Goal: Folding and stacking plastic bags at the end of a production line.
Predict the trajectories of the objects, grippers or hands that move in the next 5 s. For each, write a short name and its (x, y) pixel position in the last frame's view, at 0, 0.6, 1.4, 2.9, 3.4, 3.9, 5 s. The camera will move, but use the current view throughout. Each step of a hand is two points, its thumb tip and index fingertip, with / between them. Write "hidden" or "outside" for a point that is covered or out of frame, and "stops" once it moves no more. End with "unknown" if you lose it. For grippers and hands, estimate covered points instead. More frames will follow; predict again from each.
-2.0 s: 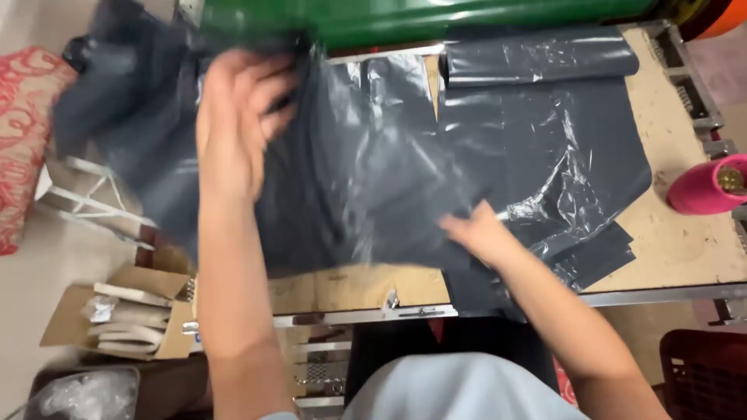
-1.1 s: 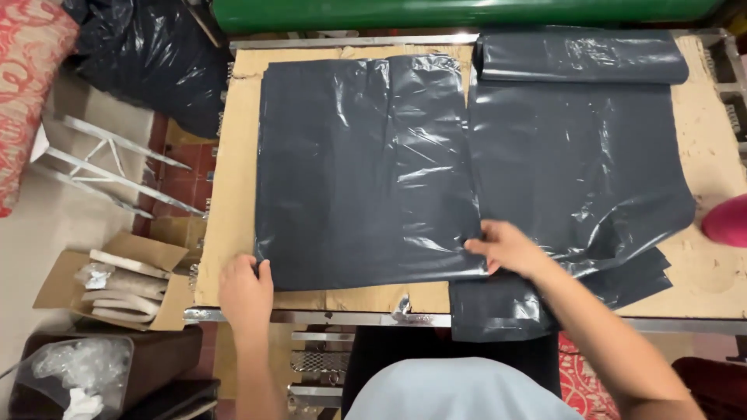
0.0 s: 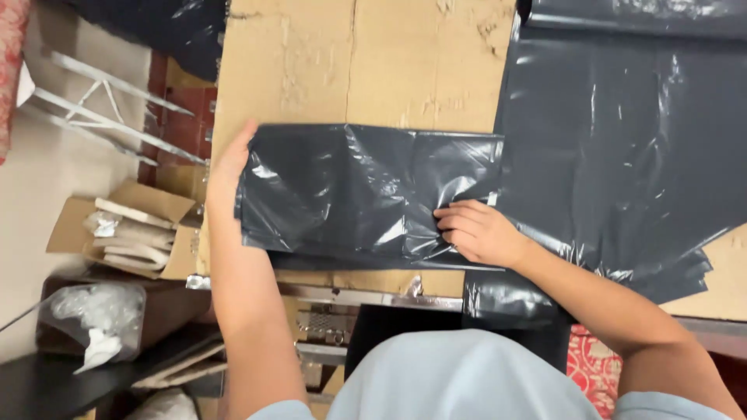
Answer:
bunch of black plastic bags: (368, 196) (368, 195) (306, 184) stops
bunch of black plastic bags: (624, 146) (624, 146) (607, 193) (592, 310) (539, 190) (545, 208) (584, 200)
left hand: (266, 125)/(277, 131) (263, 130)/(251, 129) (466, 280)/(504, 244) (524, 266)/(538, 275) (469, 80)/(454, 66) (489, 80)/(484, 5) (493, 224)/(480, 231)
right hand: (450, 247)/(447, 238) (495, 256)/(483, 228) (535, 336)/(541, 291) outside (679, 99)/(718, 79) (651, 94)/(648, 72) (672, 259)/(674, 260)

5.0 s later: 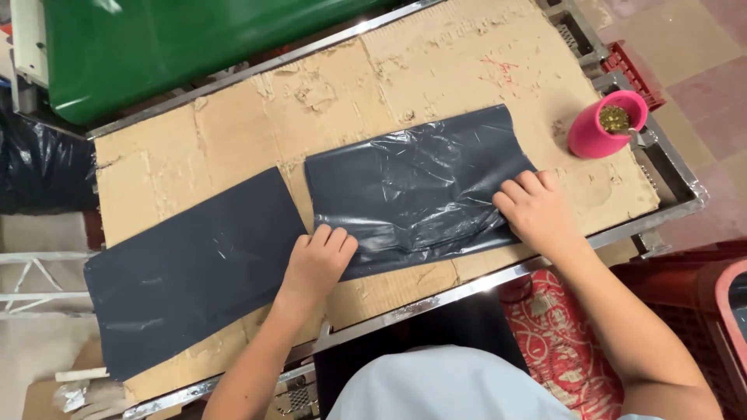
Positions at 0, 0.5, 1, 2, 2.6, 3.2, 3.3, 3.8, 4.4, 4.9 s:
bunch of black plastic bags: (196, 271) (196, 271) (196, 271) (196, 271) (192, 273) (267, 322) (265, 319) (281, 313) (298, 258) (373, 237)
bunch of black plastic bags: (418, 189) (423, 199) (423, 192) (491, 188) stops
left hand: (346, 241)/(342, 251) (422, 185)/(420, 158) (379, 290)/(371, 239) (416, 194)/(396, 175) (182, 341)/(177, 341) (198, 277)/(246, 301) (200, 278)/(246, 302) (210, 283)/(248, 302) (236, 264)/(228, 272) (311, 284)/(286, 272)
right hand: (508, 204)/(509, 204) (400, 175)/(399, 144) (440, 170)/(453, 130) (526, 249)/(527, 234) (246, 358)/(207, 336) (312, 374)/(309, 369) (312, 415)/(294, 374) (297, 381)/(275, 377) (343, 299)/(340, 289) (410, 249)/(429, 235)

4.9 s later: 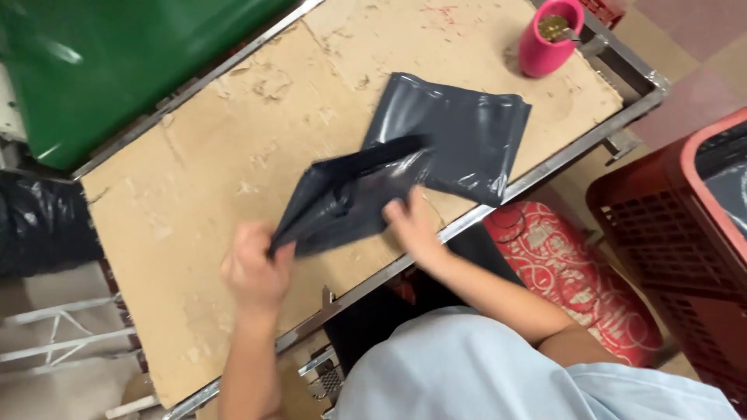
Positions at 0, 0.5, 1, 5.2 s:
bunch of black plastic bags: (348, 196) (443, 131) (451, 136) hidden
left hand: (294, 243)/(269, 239) (389, 110)/(375, 119) (414, 107)/(398, 101) (259, 133)/(265, 135)
right hand: (385, 199)/(405, 186) (488, 139)/(521, 105) (479, 118)/(514, 68) (399, 111)/(388, 120)

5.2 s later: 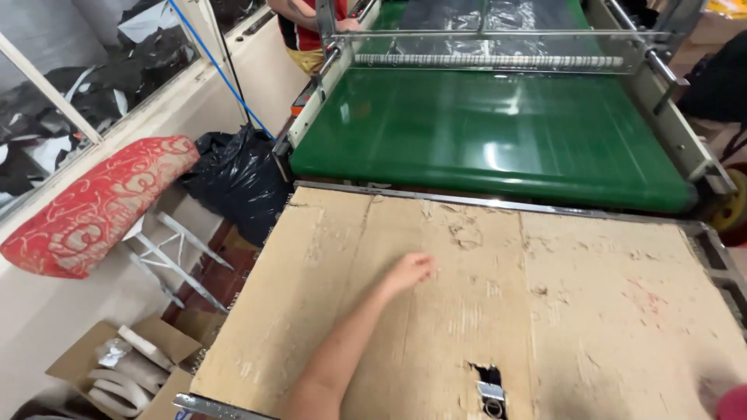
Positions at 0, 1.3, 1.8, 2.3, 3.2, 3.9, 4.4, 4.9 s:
bunch of black plastic bags: (441, 26) (420, 127) (394, 199) (324, 397) (366, 282) (348, 302) (356, 317) (321, 338)
bunch of black plastic bags: (531, 26) (574, 150) (575, 230) (570, 268) (560, 339) stops
left hand: (436, 263)/(436, 265) (383, 184)/(390, 189) (340, 232)/(335, 223) (231, 382)/(254, 356) (283, 318)/(261, 321) (256, 368)/(245, 364) (377, 319)/(374, 294) (240, 255)/(281, 260)
right hand: (588, 366)/(565, 359) (576, 202)/(560, 222) (536, 311)/(539, 312) unknown

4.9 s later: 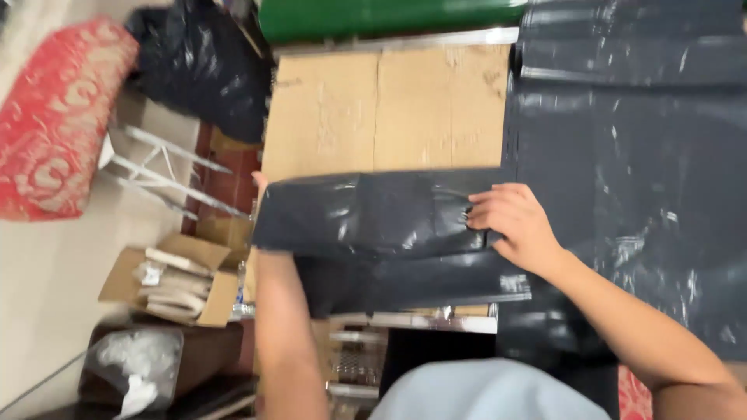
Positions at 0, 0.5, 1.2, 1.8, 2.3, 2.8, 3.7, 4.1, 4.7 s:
bunch of black plastic bags: (383, 233) (403, 241) (386, 204) (378, 207) (389, 206) (405, 209) (322, 220) stops
bunch of black plastic bags: (636, 175) (636, 175) (636, 175) (636, 175) (636, 175) (636, 175) (643, 224) (634, 232) (658, 208)
left hand: (247, 157)/(295, 153) (313, 190)/(294, 180) (386, 179)/(374, 154) (330, 259)/(297, 226) (333, 301)/(327, 299) (318, 203)/(337, 213) (491, 285)/(507, 264) (500, 285)/(510, 261) (540, 251)/(565, 261)
right hand: (484, 233)/(473, 225) (479, 228)/(485, 216) (363, 158)/(361, 145) (420, 163)/(438, 128) (403, 292)/(403, 240) (453, 237)/(448, 244) (559, 305)/(563, 304) (536, 321)/(547, 308) (547, 349)/(555, 357)

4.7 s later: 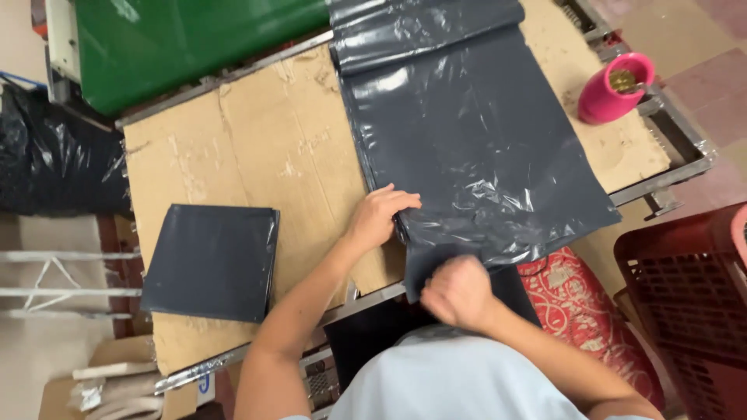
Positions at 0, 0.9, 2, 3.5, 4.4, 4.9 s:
bunch of black plastic bags: (467, 134) (427, 148) (430, 160) (412, 150) (421, 158) (412, 167)
left hand: (400, 206)/(420, 206) (327, 92)/(320, 95) (330, 94)/(308, 80) (334, 198)/(332, 168) (411, 121)/(407, 98) (383, 204)/(357, 160)
right hand: (421, 286)/(434, 290) (530, 119)/(541, 117) (495, 53)/(500, 36) (515, 170)/(499, 139) (424, 116)/(420, 91) (458, 112)/(472, 78)

